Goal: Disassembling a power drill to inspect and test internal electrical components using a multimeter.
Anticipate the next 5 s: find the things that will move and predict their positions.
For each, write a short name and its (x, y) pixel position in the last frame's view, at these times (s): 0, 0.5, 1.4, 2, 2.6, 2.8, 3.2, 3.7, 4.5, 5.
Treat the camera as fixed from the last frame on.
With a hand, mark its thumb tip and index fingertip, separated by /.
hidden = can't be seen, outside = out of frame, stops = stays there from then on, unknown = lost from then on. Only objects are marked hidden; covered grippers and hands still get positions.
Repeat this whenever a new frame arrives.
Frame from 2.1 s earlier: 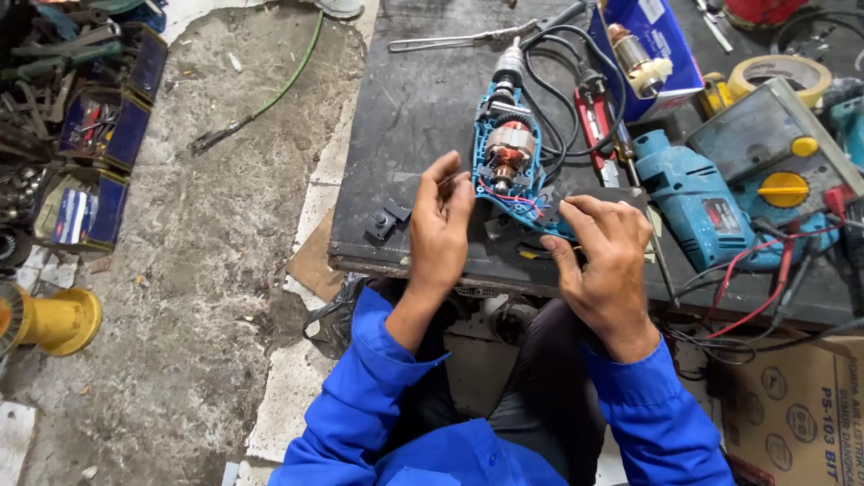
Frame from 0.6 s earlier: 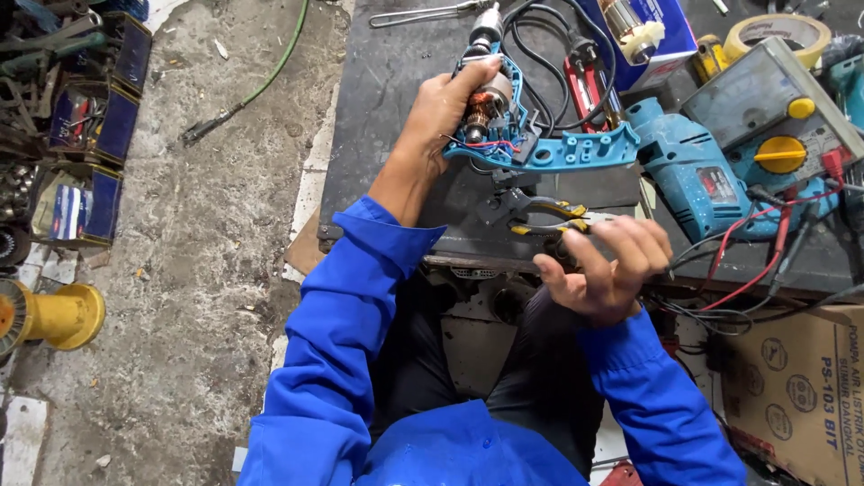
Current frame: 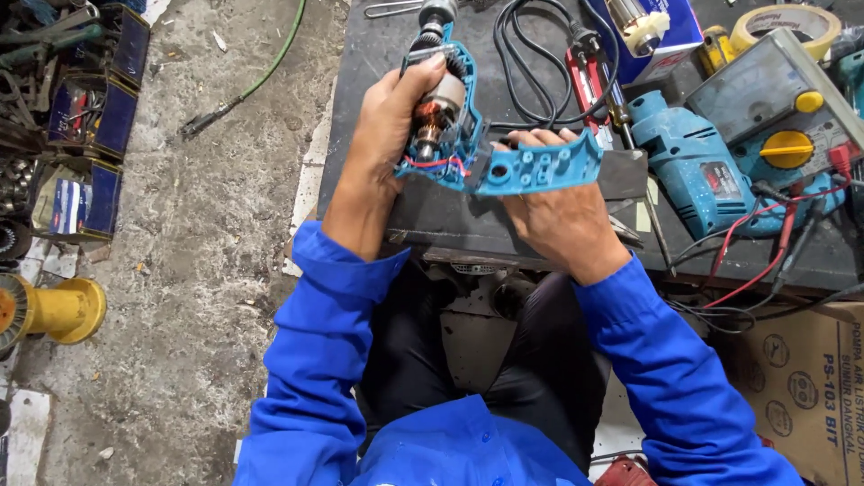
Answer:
opened blue drill with exposed motor: (443, 111) (416, 149) (453, 204) (469, 183) (470, 179) (470, 176) (468, 175) (457, 177) stops
black trigger switch: hidden (487, 169) (523, 141) stops
black trigger switch: hidden hidden (565, 137) (575, 123) stops
yellow and black pliers: (618, 227) (601, 216) (573, 198) (578, 180) stops
left hand: (438, 64)/(444, 78) (411, 103)/(416, 102) (455, 175)/(445, 149) (470, 150)/(456, 142) (471, 141)/(456, 137) (461, 139)/(453, 135) (455, 140)/(419, 123) (428, 175)/(424, 163) (382, 216)/(342, 175) (370, 215)/(346, 176)
right hand: (496, 185)/(497, 153) (519, 146)/(523, 100) (556, 167)/(562, 106) (540, 272)/(546, 208) (538, 262)/(549, 209) (540, 262)/(548, 210) (533, 262)/(545, 212) (516, 266)/(535, 213) (517, 280)/(544, 215) (573, 276)/(585, 207)

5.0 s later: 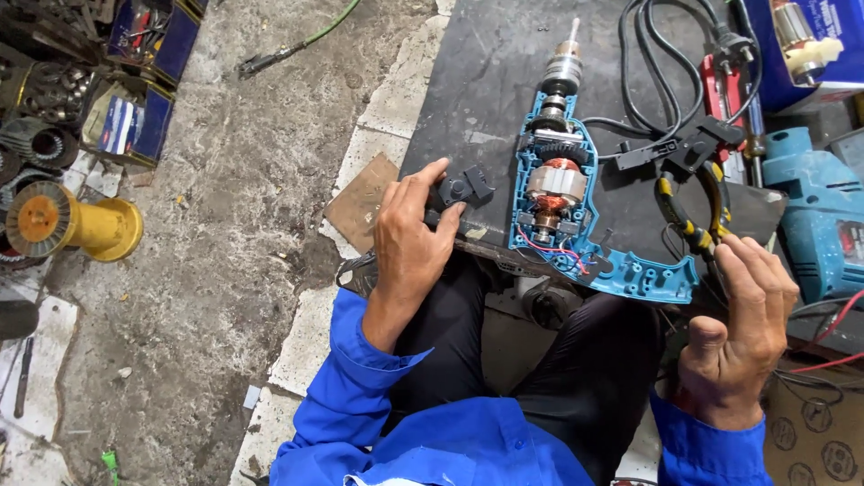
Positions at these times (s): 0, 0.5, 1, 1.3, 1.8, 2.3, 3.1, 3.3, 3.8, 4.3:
black trigger switch: (702, 143) (702, 143) (702, 143) (702, 143) (702, 143) (702, 141) (718, 165) (730, 176) stops
left hand: (459, 207)/(446, 161) (479, 196)/(462, 158) (481, 188)/(465, 161) (487, 183)/(474, 157) (508, 185)/(476, 150) (500, 183)/(470, 147) stops
right hand: (704, 329)/(719, 250) (739, 319)/(743, 249) (737, 302)/(736, 242) (756, 279)/(766, 239) (771, 227)/(818, 191) (715, 133)/(749, 111) (704, 172)/(781, 132) (719, 182)/(803, 141) (736, 193)/(776, 170) (739, 183)/(758, 154)

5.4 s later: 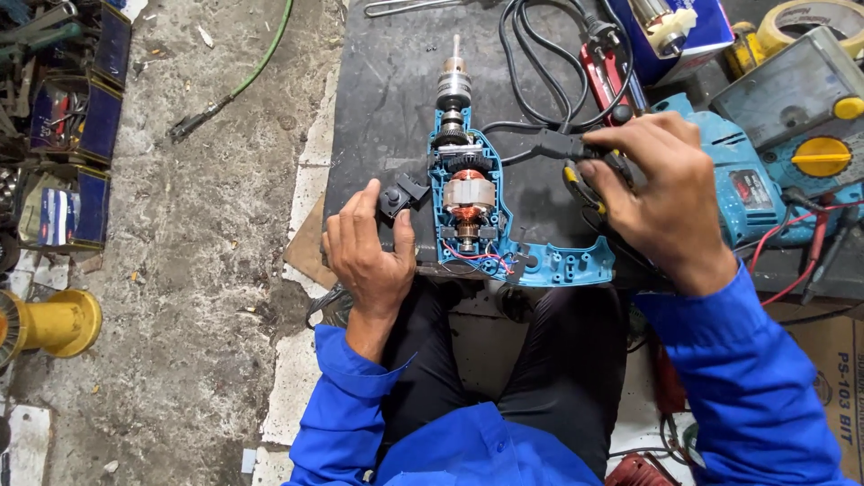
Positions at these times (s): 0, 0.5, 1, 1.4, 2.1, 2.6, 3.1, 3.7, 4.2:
black trigger switch: (562, 144) (573, 201) (587, 270) (613, 291) (624, 282) (631, 280) (643, 289) (646, 283) (622, 262)
left hand: (403, 209)/(374, 182) (527, 278)/(517, 210) (575, 297)/(552, 256) (599, 319)/(588, 291) (618, 311)/(601, 285) (621, 319)/(605, 283) (639, 330)/(609, 259) (635, 320)/(604, 251) (591, 271)/(592, 240)
right hand: (581, 164)/(589, 141) (618, 281)/(595, 270) (562, 289)/(637, 241) (600, 297)/(650, 246) (598, 276)/(670, 232) (598, 283)/(663, 230) (601, 326)/(690, 244) (597, 301)/(695, 236) (594, 284)/(680, 219)

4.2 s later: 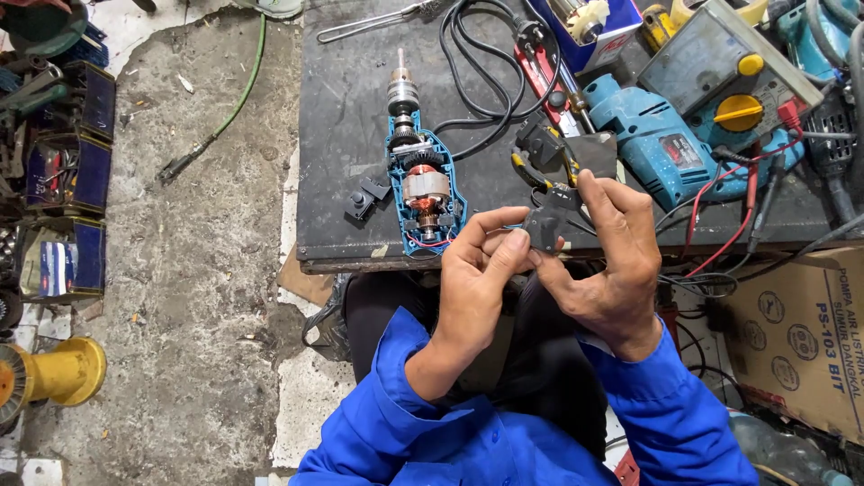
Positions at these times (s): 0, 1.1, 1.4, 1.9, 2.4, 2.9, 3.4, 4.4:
black trigger switch: (551, 220) (556, 234) (549, 238) (590, 260) (616, 267) (604, 265) (575, 284) (473, 245)
left hand: (523, 232)/(526, 206) (533, 247)/(536, 212) (530, 250)/(539, 210) (552, 261)/(573, 248) (576, 274)/(606, 264) (575, 294)/(604, 275) (553, 318)/(576, 296) (446, 263)/(446, 246)
right hand: (530, 244)/(587, 172) (539, 244)/(569, 202) (524, 270)/(583, 204) (685, 270)/(686, 261) (626, 276)/(633, 262) (630, 281)/(620, 272) (603, 291)/(593, 288) (464, 288)/(489, 227)

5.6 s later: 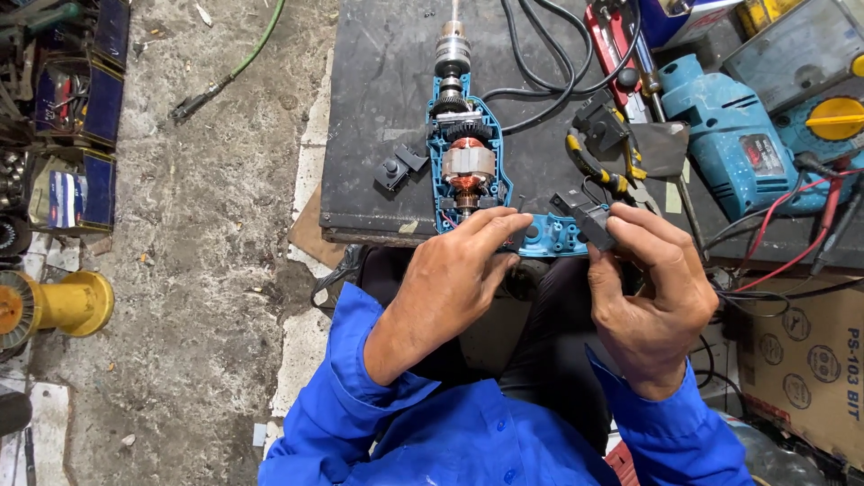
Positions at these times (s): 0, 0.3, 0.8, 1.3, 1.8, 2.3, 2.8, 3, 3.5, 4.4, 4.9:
black trigger switch: (586, 217) (578, 218) (553, 209) (523, 211) (533, 210) (528, 212) (525, 213) (522, 212) (524, 204) (523, 218) (523, 220)
left hand: (511, 259)/(528, 218) (508, 254)/(522, 222) (505, 240)/(502, 207) (505, 238)/(496, 205) (503, 241)/(498, 207) (504, 241)/(499, 206) (506, 243)/(503, 209) (504, 243)/(504, 206) (492, 227)/(506, 204) (486, 234)/(505, 207) (480, 242)/(506, 224)
right hand: (595, 237)/(611, 227) (589, 239)/(601, 228) (547, 241)/(568, 221) (533, 241)/(540, 225) (536, 238)/(559, 199) (527, 239)/(549, 206) (526, 243)/(546, 209) (533, 245)/(539, 217) (540, 233)/(542, 214) (540, 245)/(541, 231) (540, 252)/(536, 237)

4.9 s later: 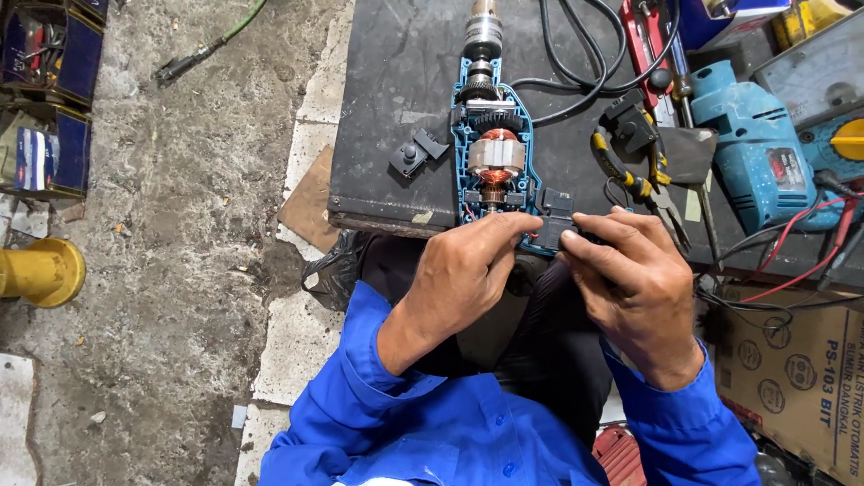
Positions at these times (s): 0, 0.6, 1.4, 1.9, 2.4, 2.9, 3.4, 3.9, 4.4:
left hand: (506, 240)/(537, 223) (525, 252)/(538, 234) (541, 246)/(536, 238) (542, 245)/(537, 234) (533, 243)/(545, 235) (537, 241)/(542, 231) (540, 237)/(548, 223) (531, 238)/(550, 227) (532, 240)/(548, 228)
right hand: (566, 253)/(565, 238) (567, 252)/(566, 237) (574, 267)/(590, 230) (574, 245)/(573, 230) (576, 247)/(564, 231) (574, 251)/(564, 229) (579, 248)/(565, 228) (566, 255)/(566, 227) (541, 249)/(563, 178)

